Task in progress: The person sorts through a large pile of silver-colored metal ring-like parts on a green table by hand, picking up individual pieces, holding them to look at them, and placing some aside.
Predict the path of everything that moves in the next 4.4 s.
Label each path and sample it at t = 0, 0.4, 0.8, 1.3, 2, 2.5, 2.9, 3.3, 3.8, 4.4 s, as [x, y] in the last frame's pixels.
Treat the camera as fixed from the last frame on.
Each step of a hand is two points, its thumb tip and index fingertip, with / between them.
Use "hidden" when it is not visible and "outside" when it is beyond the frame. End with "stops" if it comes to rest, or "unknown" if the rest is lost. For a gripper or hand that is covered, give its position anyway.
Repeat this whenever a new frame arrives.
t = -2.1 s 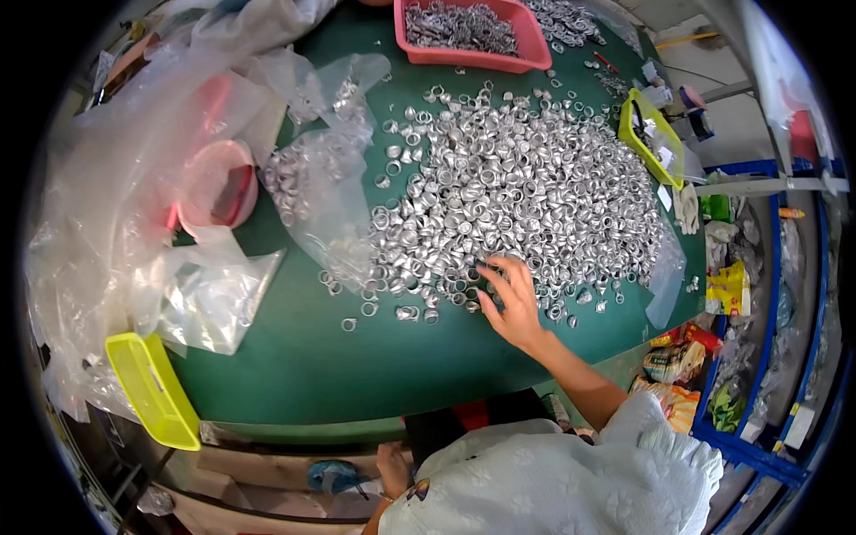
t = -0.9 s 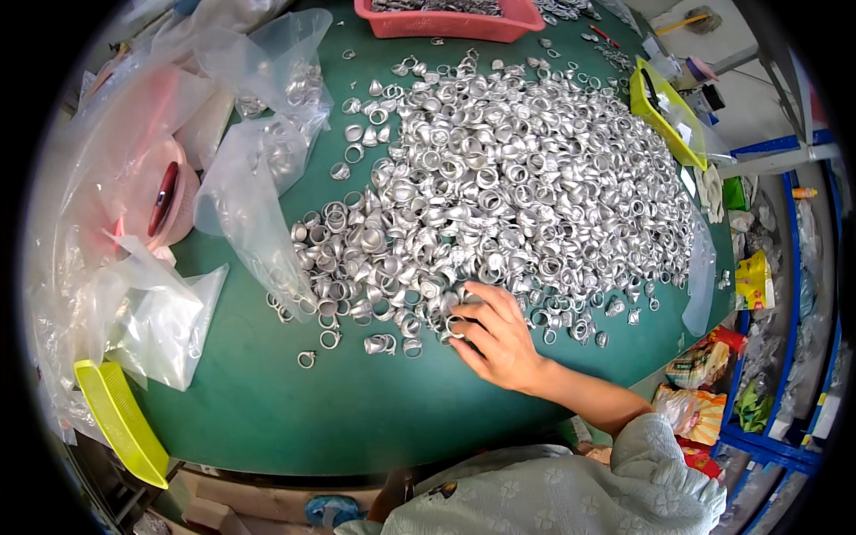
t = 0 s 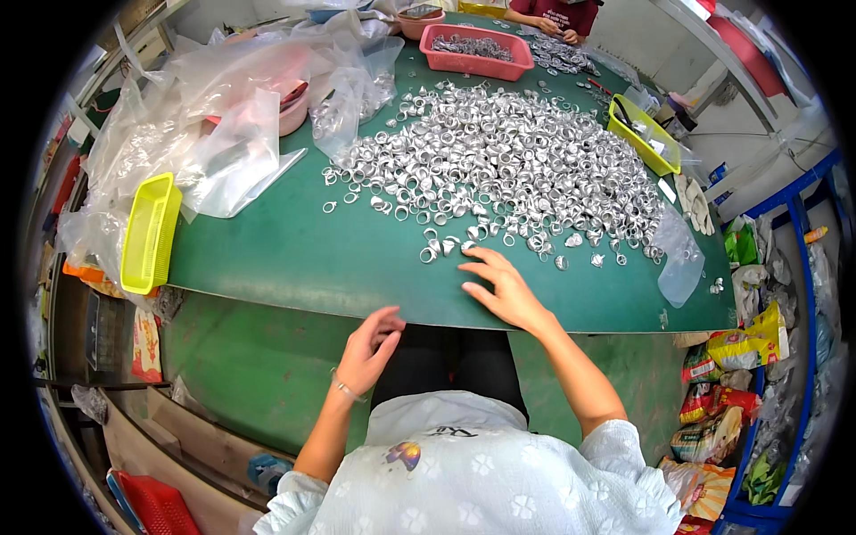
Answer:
handful of silver rings: hidden hidden hidden hidden hidden hidden [429, 308] [431, 305] [426, 283] [422, 296]
silver signet ring: hidden hidden hidden hidden [460, 232] [460, 232] [460, 232] [458, 241] [443, 273] hidden
silver signet ring: hidden hidden hidden [435, 242] [435, 242] [435, 242] [435, 242] [435, 242] [435, 242] [455, 249]
left hand: [400, 338]/[398, 310] [435, 271]/[440, 238] [440, 285]/[439, 245] [471, 307]/[486, 302] [430, 288]/[426, 271] [432, 273]/[445, 274] [432, 273]/[444, 287] [431, 281]/[444, 276] [446, 278]/[449, 268] [418, 274]/[430, 273]
right hand: [469, 287]/[468, 266] [475, 239]/[478, 214] [510, 256]/[511, 249] [508, 264]/[511, 247] [472, 265]/[476, 251] [483, 262]/[475, 268] [471, 276]/[463, 279] [463, 242]/[463, 235] [455, 263]/[447, 279] [465, 244]/[444, 251]

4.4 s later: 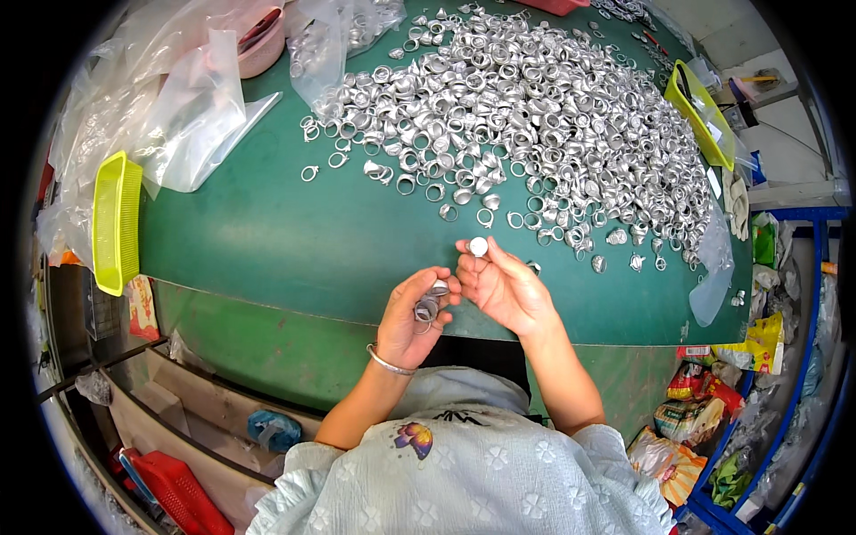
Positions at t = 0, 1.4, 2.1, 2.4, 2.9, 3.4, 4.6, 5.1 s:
handful of silver rings: [429, 302] [441, 276] [445, 282] [443, 285] [454, 279] [445, 278] [463, 206] [457, 206]
silver signet ring: [477, 246] [454, 250] hidden hidden hidden hidden hidden hidden
silver signet ring: hidden hidden [485, 230] [476, 239] [457, 251] hidden hidden hidden
left hand: [426, 273]/[442, 271] [434, 247]/[453, 228] [438, 257]/[457, 234] [430, 250]/[460, 240] [454, 256]/[471, 243] [449, 250]/[456, 244] [459, 168]/[488, 180] [489, 215]/[490, 190]
right hand: [491, 238]/[461, 244] [461, 255]/[458, 238] [500, 230]/[469, 217] [481, 247]/[461, 232] [505, 189]/[507, 177] [481, 205]/[489, 195] [490, 194]/[500, 164] [492, 205]/[501, 173]

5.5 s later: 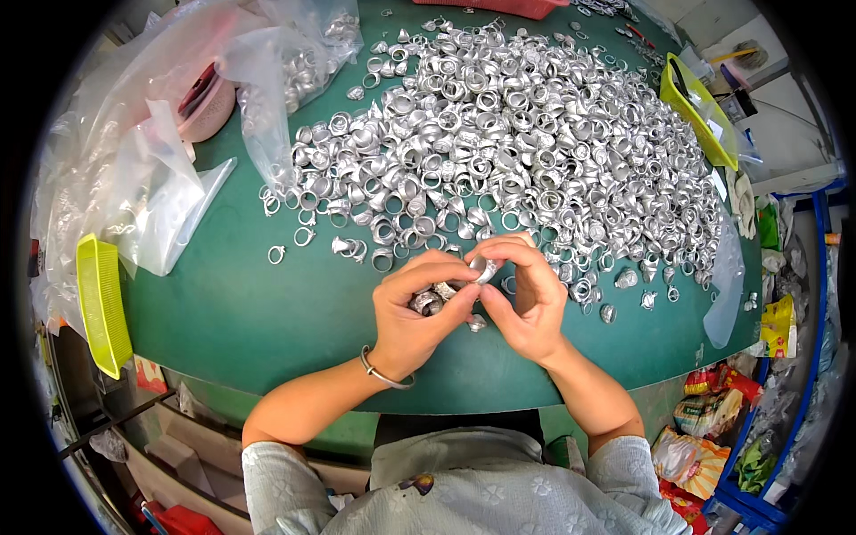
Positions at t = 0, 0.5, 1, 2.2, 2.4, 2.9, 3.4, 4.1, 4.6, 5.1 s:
handful of silver rings: [432, 298] [436, 304] [437, 301] [483, 349] [487, 357] [485, 357] [480, 338] [485, 340] [488, 349] [492, 357]
silver signet ring: hidden hidden hidden hidden hidden [511, 206] [523, 235] hidden hidden hidden
left hand: [473, 294]/[475, 273] [476, 299]/[477, 277] [471, 293]/[474, 275] [512, 339]/[528, 342] [497, 310]/[529, 343] [502, 324]/[515, 344] [494, 309]/[510, 318] [495, 320]/[519, 318] [511, 336]/[528, 332] [515, 329]/[532, 340]
right hand: [476, 289]/[483, 252] [478, 288]/[483, 254] [496, 268]/[480, 252] [519, 232]/[520, 211] [474, 251]/[482, 209] [510, 224]/[507, 193] [517, 225]/[506, 221] [498, 240]/[493, 221] [512, 219]/[520, 216] [467, 216]/[463, 204]

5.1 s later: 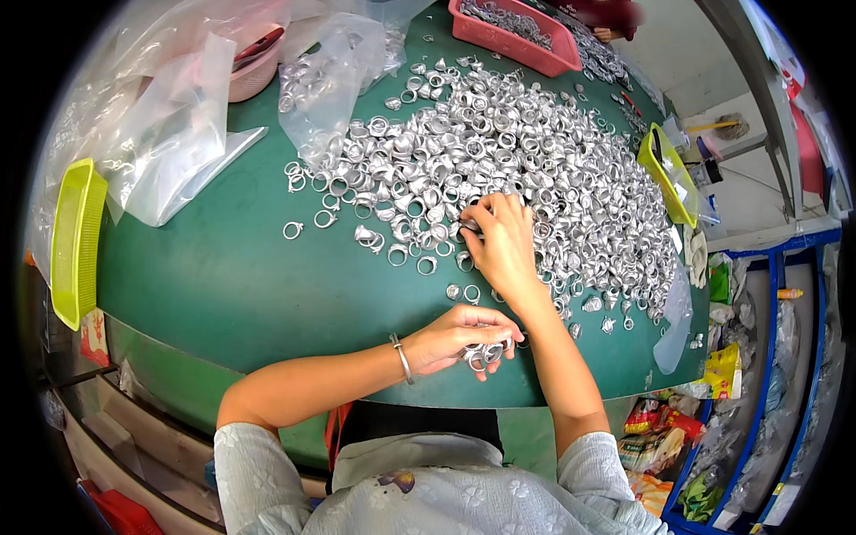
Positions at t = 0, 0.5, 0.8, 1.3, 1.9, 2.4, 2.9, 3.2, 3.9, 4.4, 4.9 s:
handful of silver rings: [484, 353] [469, 312] [480, 327] [477, 319] [468, 304] [460, 298] [470, 315] [478, 321] [474, 390] [460, 305] [460, 312]
silver signet ring: hidden hidden hidden hidden hidden [522, 259] [496, 302] [537, 280] hidden hidden hidden
silver signet ring: hidden hidden hidden hidden hidden hidden hidden hidden [448, 289] [405, 297] [405, 297]
left hand: [508, 328]/[519, 341] [464, 262]/[501, 288] [480, 273]/[516, 309] [479, 275]/[513, 297] [480, 310]/[489, 267] [477, 308]/[487, 261] [488, 332]/[482, 251] [495, 330]/[500, 277] [480, 409]/[494, 408] [473, 288]/[481, 263] [471, 296]/[478, 255]
right hand: [470, 232]/[469, 221] [494, 265]/[478, 242] [459, 218]/[456, 203] [497, 266]/[502, 252] [475, 311]/[472, 287] [521, 264]/[512, 242] [478, 322]/[475, 307] [514, 292]/[515, 288] [451, 296]/[461, 281] [494, 278]/[483, 268] [492, 289]/[477, 273]

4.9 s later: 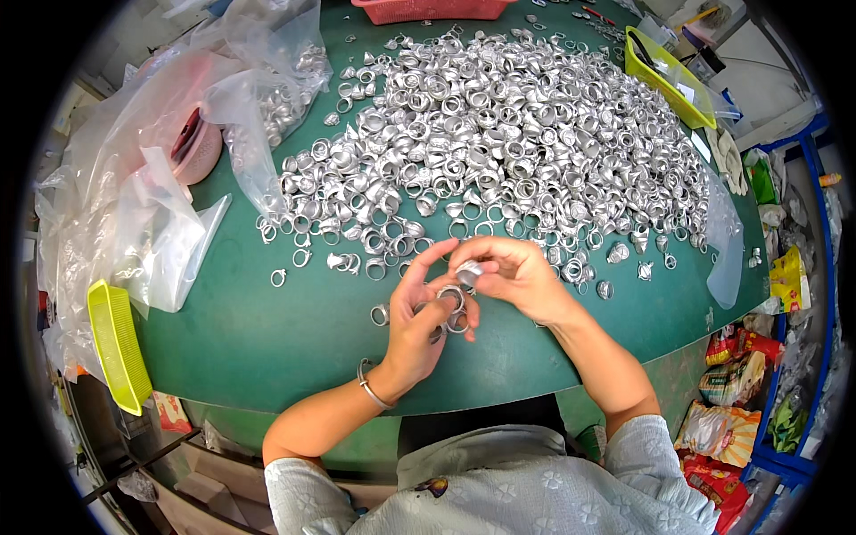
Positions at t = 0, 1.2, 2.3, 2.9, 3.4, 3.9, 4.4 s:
handful of silver rings: [448, 312] [432, 298] [424, 298] [442, 297] [443, 314] [449, 321] [441, 320]
left hand: [453, 294]/[455, 244] [430, 276]/[452, 243] [418, 267]/[438, 246] [466, 288]/[453, 237] [447, 265]/[463, 255] [457, 281]/[473, 278] [473, 300]/[482, 285]
right hand: [475, 279]/[454, 265] [516, 213]/[498, 242] [492, 237]/[482, 257] [463, 283]/[457, 265] [490, 244]/[481, 244] [500, 246]/[490, 245] [493, 259]/[464, 253]

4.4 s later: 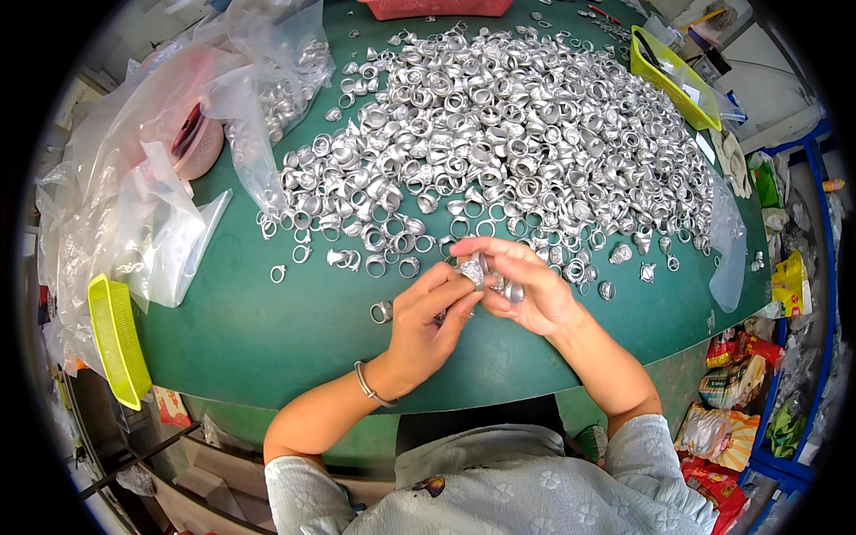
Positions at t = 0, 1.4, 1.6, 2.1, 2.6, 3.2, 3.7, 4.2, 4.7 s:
handful of silver rings: [440, 318] [433, 316] [432, 312] [431, 302] [415, 300] hidden hidden hidden [271, 310]
small bunch of silver rings: [506, 286] [518, 269] [509, 277] [496, 278] [485, 279] [497, 272] [511, 275] [531, 231] [515, 241]
silver signet ring: hidden hidden hidden [441, 296] [454, 288] [471, 278] [476, 274] [421, 294] hidden
left hand: [473, 299]/[482, 284] [406, 238]/[461, 237] [400, 242]/[451, 235] [418, 247]/[440, 239] [381, 245]/[429, 227] [475, 302]/[469, 246] [475, 302]/[470, 256] [417, 313]/[422, 281] [281, 321]/[271, 290]
right hand: [493, 258]/[464, 251] [515, 251]/[489, 236] [495, 268]/[474, 252] [447, 314]/[437, 282] [456, 291]/[448, 283] [473, 278]/[460, 265] [477, 279]/[476, 248] [498, 229]/[494, 215] [483, 238]/[476, 231]

